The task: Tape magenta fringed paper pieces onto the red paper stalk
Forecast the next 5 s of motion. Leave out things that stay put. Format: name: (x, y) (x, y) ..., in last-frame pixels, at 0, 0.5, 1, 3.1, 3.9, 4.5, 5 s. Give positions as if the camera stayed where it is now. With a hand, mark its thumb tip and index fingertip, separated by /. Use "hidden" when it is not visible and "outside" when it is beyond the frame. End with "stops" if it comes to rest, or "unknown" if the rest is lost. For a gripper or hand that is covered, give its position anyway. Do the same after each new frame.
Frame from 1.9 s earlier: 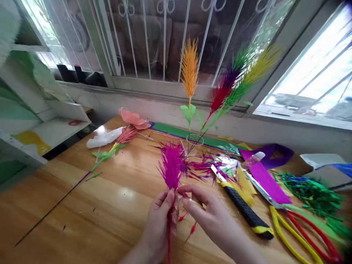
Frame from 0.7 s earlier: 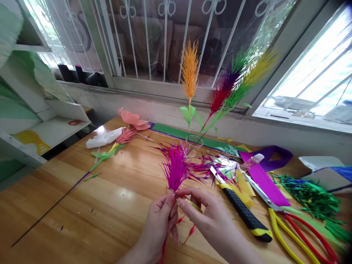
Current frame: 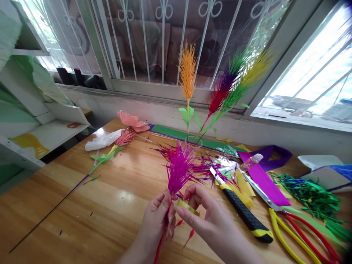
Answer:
red stalk with magenta fringed head: (176, 180) (173, 179) (173, 180) (178, 181) (168, 178) (168, 178) (173, 180)
yellowish tape roll: (187, 208) (182, 208) (181, 206) (162, 193) (155, 189) (156, 189) (159, 191)
magenta fringed paper piece: hidden hidden hidden (222, 172) (195, 172) (197, 181) (185, 186)
left hand: (169, 193)/(171, 207) (169, 192)/(173, 207) (171, 192)/(173, 204) (173, 198)/(180, 199) (165, 193)/(171, 191) (164, 196)/(172, 189) (168, 197)/(171, 200)
right hand: (180, 206)/(184, 203) (175, 211)/(179, 204) (175, 210)/(177, 204) (225, 174)/(228, 178) (200, 172)/(201, 173) (198, 176)/(201, 178) (189, 181)/(188, 182)

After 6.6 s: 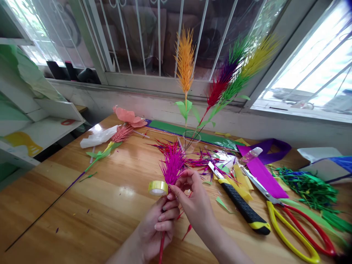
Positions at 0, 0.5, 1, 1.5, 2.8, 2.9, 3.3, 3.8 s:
red stalk with magenta fringed head: (172, 174) (172, 175) (171, 165) (165, 174) (173, 179) (172, 178) (167, 177) (166, 176)
yellowish tape roll: (158, 188) (158, 189) (157, 189) (182, 204) (196, 206) (191, 211) (185, 209) (181, 209)
left hand: (169, 195)/(167, 198) (168, 196)/(166, 199) (171, 196)/(167, 202) (163, 187)/(167, 202) (171, 192)/(175, 209) (169, 191)/(174, 207) (161, 191)/(169, 209) (165, 190)/(168, 200)
right hand: (174, 185)/(180, 178) (176, 187)/(181, 183) (165, 200)/(158, 178) (174, 200)/(175, 193) (180, 201)/(174, 200) (178, 204)/(175, 202) (177, 204)/(176, 200) (174, 207)/(173, 201)

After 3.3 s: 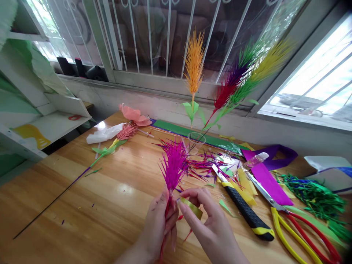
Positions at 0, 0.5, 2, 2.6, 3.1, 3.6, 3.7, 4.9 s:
red stalk with magenta fringed head: (173, 177) (171, 176) (177, 171) (178, 178) (174, 173) (174, 173) (174, 172) (175, 170)
yellowish tape roll: (191, 209) (186, 209) (161, 204) (161, 186) (159, 185) (158, 182) (159, 183) (162, 188)
magenta fringed paper piece: hidden hidden hidden (221, 161) (222, 164) (174, 184) stops
left hand: (167, 190)/(174, 209) (170, 190)/(173, 199) (154, 194)/(175, 195) (172, 188)/(180, 194) (171, 188)/(175, 191) (170, 183)/(172, 198) (169, 184)/(172, 198) (173, 186)/(171, 202)
right hand: (182, 204)/(181, 200) (179, 207)/(178, 200) (154, 205)/(154, 203) (217, 162)/(220, 161) (221, 166)/(222, 162) (174, 181)/(177, 181) (174, 180)/(176, 180) (177, 176)/(179, 173)

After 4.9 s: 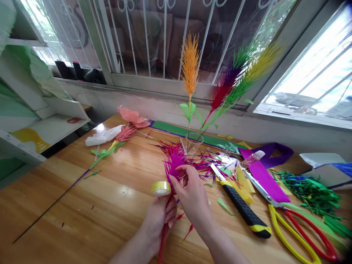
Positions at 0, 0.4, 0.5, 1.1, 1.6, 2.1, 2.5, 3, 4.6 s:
yellowish tape roll: (161, 188) (162, 194) (167, 195) (179, 197) (179, 200) (178, 200) (182, 199) (182, 201) hidden
left hand: (172, 186)/(170, 202) (175, 193)/(171, 196) (171, 189)/(170, 196) (166, 186)/(167, 200) (165, 186)/(167, 191) (169, 186)/(172, 196) (165, 184)/(166, 195) (166, 184)/(171, 196) (167, 190)/(178, 200)
right hand: (176, 176)/(177, 172) (171, 202)/(159, 190) (177, 202)/(165, 191) (188, 204)/(179, 198) (187, 207)/(180, 200) (186, 210)/(180, 201) (189, 208)/(185, 199) (189, 208)/(184, 200) (145, 198)/(136, 192)

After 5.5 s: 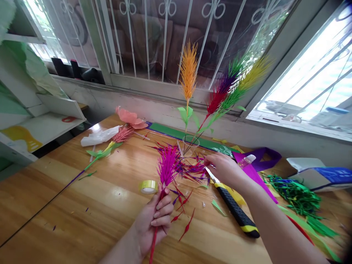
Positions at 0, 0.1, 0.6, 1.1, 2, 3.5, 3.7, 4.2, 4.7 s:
red stalk with magenta fringed head: (166, 175) (168, 176) (174, 181) (173, 182) (173, 178) (171, 175) (171, 176) (170, 175) (166, 173)
yellowish tape roll: (149, 187) (151, 188) (157, 191) (158, 191) (156, 192) (156, 191) (156, 192) (156, 192) (162, 199)
magenta fringed paper piece: (205, 163) (206, 168) (179, 183) (173, 181) (169, 189) (168, 187) (170, 187) (168, 189) hidden
left hand: (162, 190)/(164, 193) (164, 192)/(166, 196) (170, 193)/(174, 202) (169, 193)/(173, 201) (167, 193)/(168, 201) (169, 189)/(168, 202) (169, 190)/(168, 201) (167, 192)/(168, 201) (168, 192)/(165, 207)
right hand: (210, 164)/(206, 167) (214, 169)/(210, 172) (186, 179)/(184, 187) (181, 176)/(180, 182) (172, 185)/(178, 188) (171, 184)/(172, 189) (174, 184)/(176, 184) (175, 187)/(174, 187) (163, 208)/(158, 190)

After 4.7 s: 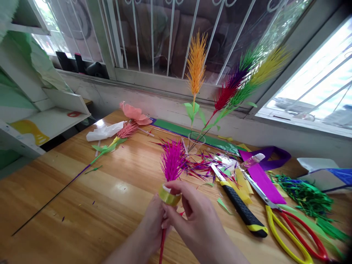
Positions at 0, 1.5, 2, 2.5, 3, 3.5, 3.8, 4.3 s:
red stalk with magenta fringed head: (172, 170) (176, 173) (176, 171) (176, 173) (178, 172) (182, 169) (178, 170) (177, 171)
yellowish tape roll: (169, 196) (191, 203) (186, 201) (186, 202) (184, 201) (168, 188) (161, 182) (162, 183)
left hand: (175, 189)/(171, 203) (171, 186)/(175, 195) (171, 185)/(176, 196) (173, 187)/(178, 198) (174, 186)/(177, 198) (159, 183)/(162, 183) (170, 189)/(174, 187) (172, 188)/(177, 186)
right hand: (170, 204)/(165, 187) (193, 210)/(192, 201) (187, 210)/(187, 201) (187, 211)/(188, 201) (185, 210)/(185, 204) (163, 197)/(153, 194) (202, 166)/(202, 167) (208, 170)/(210, 174)

